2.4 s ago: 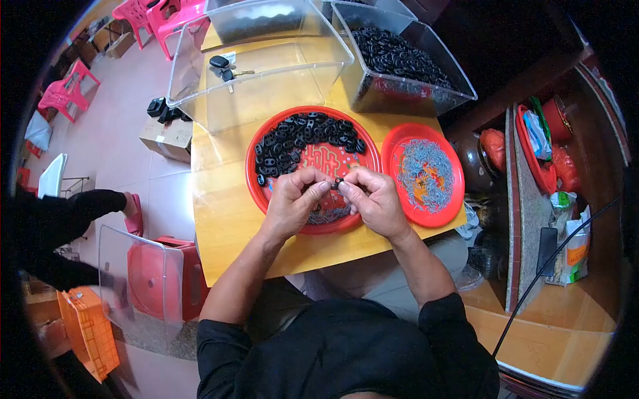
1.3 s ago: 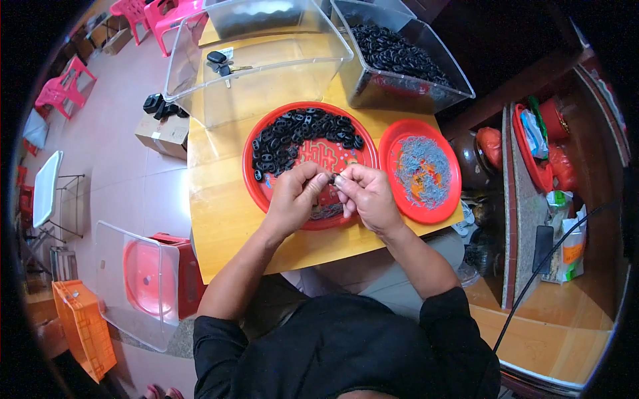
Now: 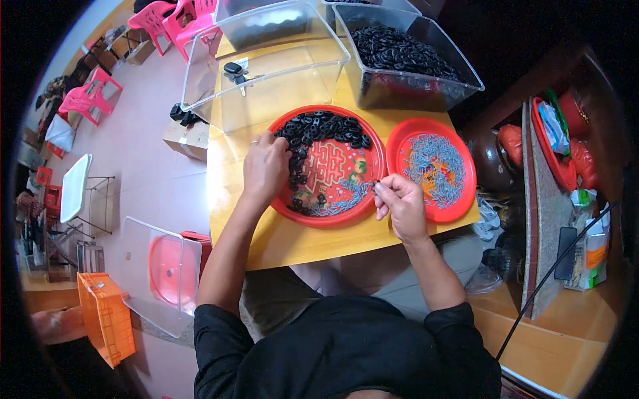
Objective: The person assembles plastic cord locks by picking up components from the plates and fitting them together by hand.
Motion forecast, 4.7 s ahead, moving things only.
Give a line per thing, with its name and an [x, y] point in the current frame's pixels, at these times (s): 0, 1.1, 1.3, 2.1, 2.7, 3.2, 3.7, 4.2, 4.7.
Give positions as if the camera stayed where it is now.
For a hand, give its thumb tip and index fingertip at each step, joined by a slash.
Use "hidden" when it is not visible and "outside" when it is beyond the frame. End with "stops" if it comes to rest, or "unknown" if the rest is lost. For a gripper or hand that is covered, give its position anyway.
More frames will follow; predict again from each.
small black cord lock plunger: [376, 183] [347, 175] [345, 173] [342, 174] [338, 177] [339, 195] [334, 195] [419, 41] hidden
black oval cord lock housing: hidden [328, 173] [326, 171] [328, 172] [331, 174] [333, 192] [330, 194] [417, 41] hidden
left hand: [286, 154]/[283, 150] [322, 175]/[324, 171] [319, 175]/[326, 172] [322, 175]/[325, 174] [325, 178]/[327, 178] [327, 193]/[325, 194] [328, 196]/[326, 197] [262, 137]/[265, 141] [263, 137]/[264, 141]
right hand: [379, 185]/[377, 192] [351, 180]/[350, 186] [347, 177]/[348, 185] [344, 178]/[345, 185] [340, 180]/[339, 186] [337, 198]/[329, 181] [331, 197]/[326, 188] [415, 45]/[416, 33] [314, 169]/[314, 166]

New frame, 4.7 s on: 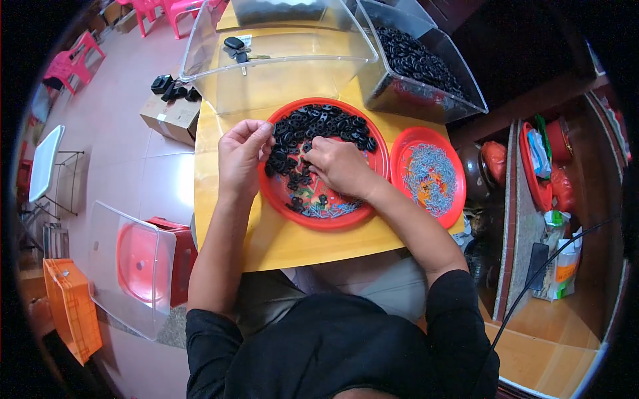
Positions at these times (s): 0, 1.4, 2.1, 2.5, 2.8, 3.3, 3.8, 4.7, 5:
left hand: [269, 125]/[270, 129] [325, 179]/[325, 174] [342, 179]/[340, 180] [343, 180]/[340, 183] [343, 179]/[340, 184] [337, 175]/[340, 179] [296, 147]/[295, 138] [332, 175]/[338, 176] [338, 180]/[339, 180]
right hand: [314, 166]/[315, 162] [351, 176]/[349, 175] [354, 180]/[354, 181] [353, 182]/[354, 185] [352, 184]/[353, 184] [352, 177]/[352, 183] unknown

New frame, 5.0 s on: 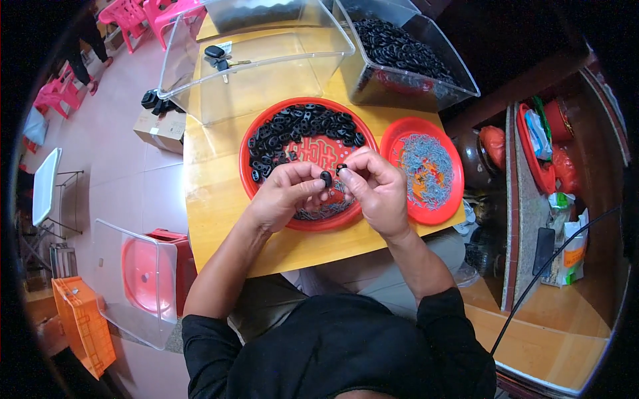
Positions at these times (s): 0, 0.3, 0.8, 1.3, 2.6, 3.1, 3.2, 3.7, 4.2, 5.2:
small black cord lock plunger: [341, 168] [333, 172] [343, 167] [358, 171] [344, 175] [346, 173] [349, 173] [349, 185] stops
black oval cord lock housing: [326, 179] [329, 182] [316, 195] [324, 198] [333, 183] [331, 188] [330, 189] [331, 186] stops
left hand: [323, 180]/[325, 180] [327, 184]/[324, 184] [316, 172]/[316, 170] [317, 202]/[320, 192] [331, 188]/[334, 181] [326, 188]/[332, 176] [327, 188]/[331, 176] [326, 189]/[329, 175] [327, 188]/[330, 177] [332, 190]/[339, 182]
right hand: [344, 172]/[344, 173] [339, 175]/[339, 174] [345, 170]/[345, 172] [362, 173]/[361, 177] [347, 179]/[344, 177] [348, 177]/[345, 176] [352, 177]/[350, 177] [352, 188]/[352, 192] [350, 189]/[351, 194] [345, 191]/[346, 192]

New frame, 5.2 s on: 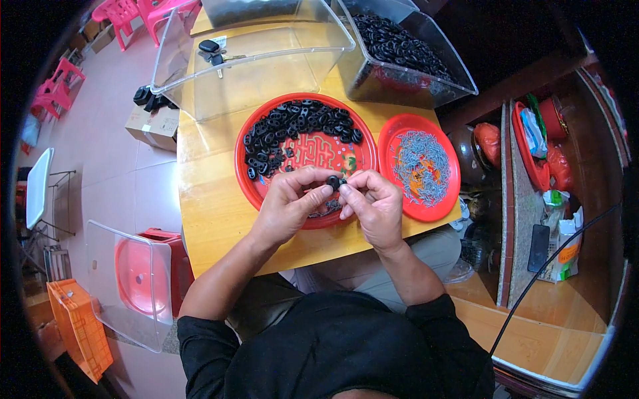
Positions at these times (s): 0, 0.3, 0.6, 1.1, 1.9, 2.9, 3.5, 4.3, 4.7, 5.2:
small black cord lock plunger: [342, 183] [342, 190] [342, 197] [338, 207] [338, 207] [343, 202] [343, 203] [342, 197] [343, 200] [342, 195]
black oval cord lock housing: [333, 183] [335, 188] [336, 193] [333, 204] [334, 205] [340, 200] [340, 202] [339, 195] stops
left hand: [331, 187]/[338, 179] [329, 193]/[332, 197] [330, 197]/[328, 205] [330, 206]/[336, 209] [333, 207]/[340, 215] [335, 202]/[332, 210] [336, 197]/[333, 215] [335, 194]/[336, 209] [334, 197]/[334, 210] [333, 194]/[335, 202]
right hand: [344, 188]/[345, 189] [343, 196]/[342, 177] [341, 206]/[334, 181] [336, 215]/[330, 197] [336, 214]/[329, 197] [349, 205]/[347, 188] [349, 204]/[350, 197] [340, 209]/[344, 186] [341, 206]/[339, 188] [343, 203]/[346, 175]

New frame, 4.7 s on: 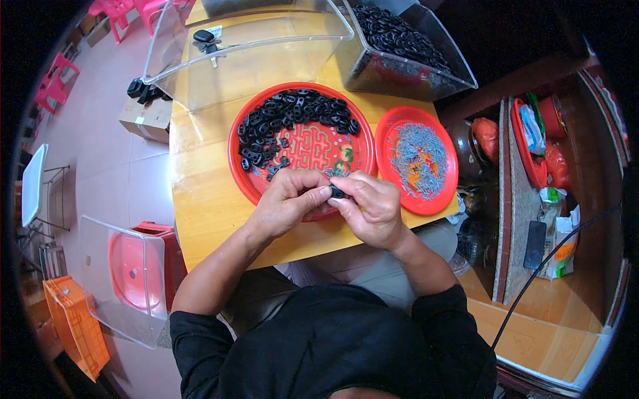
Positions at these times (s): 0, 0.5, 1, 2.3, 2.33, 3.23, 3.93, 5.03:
small black cord lock plunger: [339, 193] [339, 187] [337, 193] [342, 188] [342, 188] [343, 191] [370, 198] [344, 187]
black oval cord lock housing: [336, 191] [336, 186] [335, 192] [338, 188] [338, 188] [338, 190] [290, 154] [328, 177]
left hand: [330, 189]/[331, 202] [329, 186]/[332, 194] [332, 186]/[333, 191] [331, 187]/[332, 192] [331, 187]/[331, 192] [331, 192]/[330, 196] [288, 149]/[291, 167] [322, 172]/[321, 193]
right hand: [338, 198]/[336, 180] [340, 196]/[343, 166] [349, 193]/[345, 188] [346, 194]/[345, 189] [346, 194]/[345, 189] [346, 195]/[349, 198] [373, 201]/[372, 214] [353, 190]/[353, 187]

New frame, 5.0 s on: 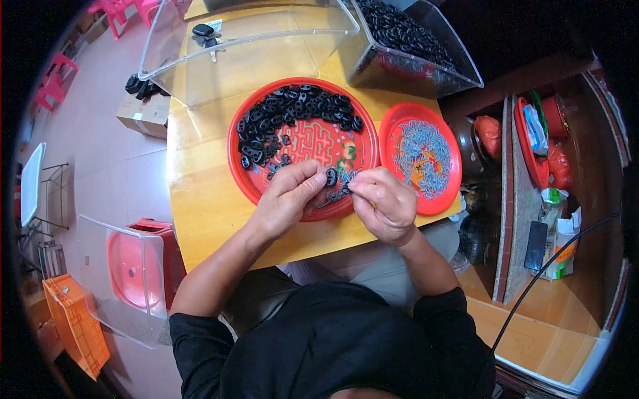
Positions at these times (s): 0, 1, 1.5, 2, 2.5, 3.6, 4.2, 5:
small black cord lock plunger: [347, 187] [336, 173] [336, 170] [334, 172] [337, 169] hidden [333, 172] [330, 161]
black oval cord lock housing: [330, 177] [321, 175] [308, 166] [302, 155] [287, 149] [325, 172] [320, 172] [325, 162]
left hand: [324, 172]/[323, 193] [311, 177]/[317, 186] [309, 181]/[301, 177] [292, 162]/[286, 162] [277, 148]/[282, 157] [319, 164]/[316, 159] [310, 162]/[305, 169] [318, 167]/[317, 164]
right hand: [357, 190]/[356, 187] [348, 173]/[347, 167] [347, 173]/[344, 165] [345, 174]/[344, 169] [363, 160]/[362, 154] [332, 157]/[333, 165] [343, 170]/[343, 163] [335, 160]/[331, 165]

